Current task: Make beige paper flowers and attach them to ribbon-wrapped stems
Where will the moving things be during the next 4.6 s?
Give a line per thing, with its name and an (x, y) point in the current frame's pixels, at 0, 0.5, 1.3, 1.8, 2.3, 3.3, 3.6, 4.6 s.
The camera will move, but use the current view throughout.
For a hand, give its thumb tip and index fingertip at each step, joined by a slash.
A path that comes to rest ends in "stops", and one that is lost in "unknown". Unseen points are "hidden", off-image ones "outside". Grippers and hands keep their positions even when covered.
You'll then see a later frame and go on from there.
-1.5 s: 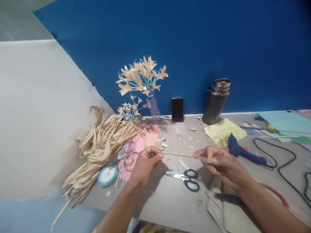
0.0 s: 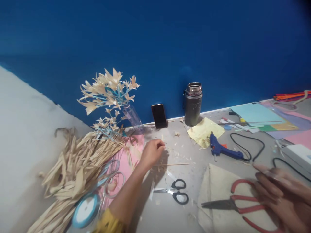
small beige paper flower: (177, 135) (178, 132) (186, 150) (189, 151) (189, 153) (189, 149) (193, 150) (187, 153)
left hand: (163, 146)/(165, 148) (178, 133)/(175, 136) (189, 158)/(183, 153) (192, 158)/(186, 152) (191, 158)/(185, 155) (184, 153)/(186, 155) (187, 160)/(195, 156) (192, 162)/(183, 157)
right hand: (271, 177)/(274, 182) (246, 170)/(248, 180) (204, 168)/(204, 177) (202, 167)/(204, 178) (203, 167)/(204, 176) (196, 167)/(193, 168) (200, 166)/(195, 163) (197, 168)/(194, 173)

